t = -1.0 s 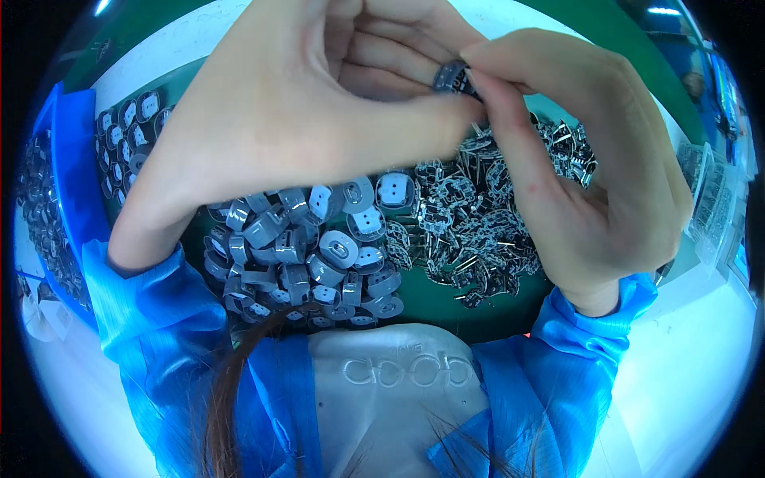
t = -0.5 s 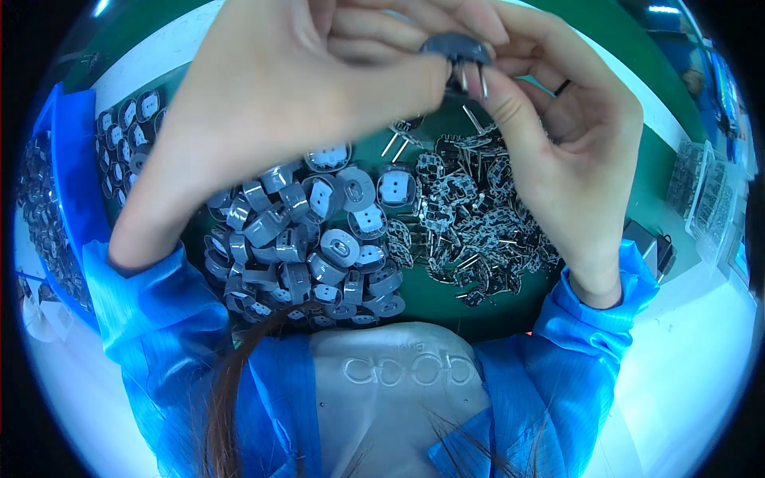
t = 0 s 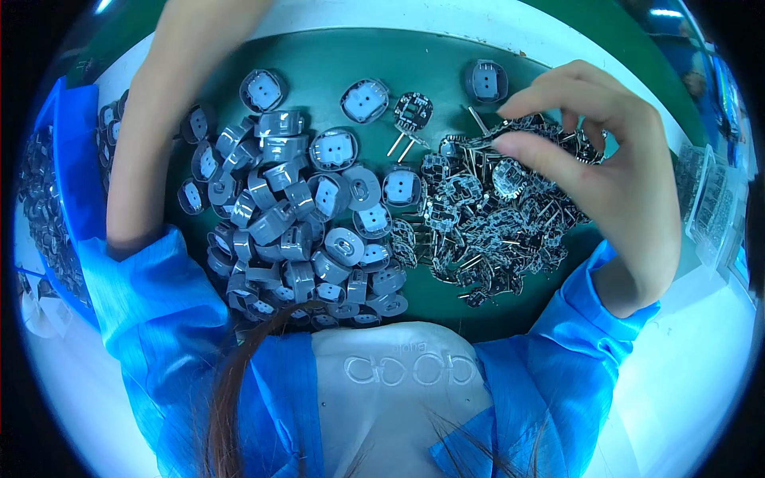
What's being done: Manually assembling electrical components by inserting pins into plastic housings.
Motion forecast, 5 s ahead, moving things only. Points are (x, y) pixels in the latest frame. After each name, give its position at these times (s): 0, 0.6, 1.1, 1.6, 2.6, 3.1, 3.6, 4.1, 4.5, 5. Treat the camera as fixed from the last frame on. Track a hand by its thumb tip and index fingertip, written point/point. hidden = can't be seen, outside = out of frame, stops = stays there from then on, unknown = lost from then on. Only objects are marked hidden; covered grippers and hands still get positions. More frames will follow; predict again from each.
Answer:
gray plastic housing: (485, 81) (485, 81) (476, 92) (480, 93) (484, 73) (490, 69) (477, 79) (469, 45) (451, 21) (455, 23)
black circuit board with two pins: (497, 131) (539, 92) (514, 76) (519, 91) (501, 74) (535, 77) (493, 85) (477, 57) (460, 38) (465, 39)
left hand: outside (444, 126)/(483, 65) (473, 122)/(486, 66) (479, 136)/(500, 74) (475, 128)/(488, 67) (461, 118)/(474, 54) (436, 113)/(462, 44) (462, 69)/(479, 11) (447, 49)/outside (450, 42)/outside
right hand: (515, 137)/(521, 102) (541, 85)/(547, 86) (523, 95)/(519, 38) (541, 95)/(540, 66) (529, 82)/(536, 58) (553, 73)/(562, 44) (516, 83)/(524, 62) (485, 72)/(497, 36) (436, 51)/outside (446, 32)/(432, 1)

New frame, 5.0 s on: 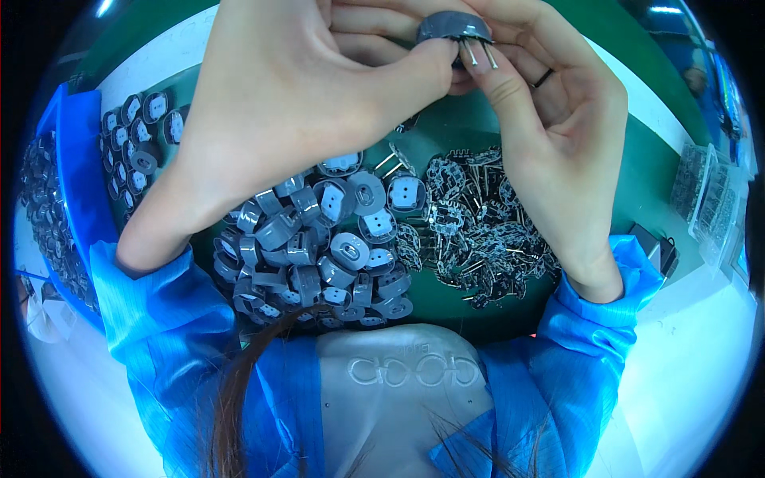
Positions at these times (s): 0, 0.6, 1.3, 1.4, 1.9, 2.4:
gray plastic housing: (454, 29) (453, 29) (462, 58) (484, 55) (454, 78) (482, 78)
black circuit board with two pins: (464, 45) (462, 36) (470, 62) (493, 60) (442, 76) (429, 54)
left hand: (449, 50)/outside (448, 75)/(477, 2) (479, 93)/(477, 21) (491, 82)/(484, 30) (442, 111)/(437, 42) (503, 89)/(495, 25)
right hand: (445, 39)/(432, 7) (455, 45)/(440, 14) (442, 77)/outside (435, 78)/outside (453, 111)/(458, 50) (467, 110)/(488, 58)

